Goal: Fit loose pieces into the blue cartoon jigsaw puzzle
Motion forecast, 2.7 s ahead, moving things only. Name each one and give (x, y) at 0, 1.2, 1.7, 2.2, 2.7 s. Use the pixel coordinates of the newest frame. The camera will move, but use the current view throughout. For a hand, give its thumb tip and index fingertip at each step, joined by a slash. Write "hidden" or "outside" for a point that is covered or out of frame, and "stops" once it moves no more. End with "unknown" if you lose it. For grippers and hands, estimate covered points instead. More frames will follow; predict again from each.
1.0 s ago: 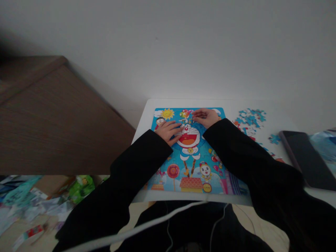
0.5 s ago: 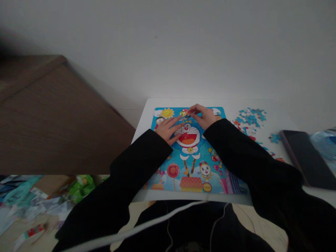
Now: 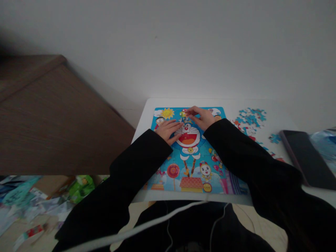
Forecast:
right hand: (189, 116)/(185, 113) (192, 119)/(191, 119) (187, 126)/(185, 120) stops

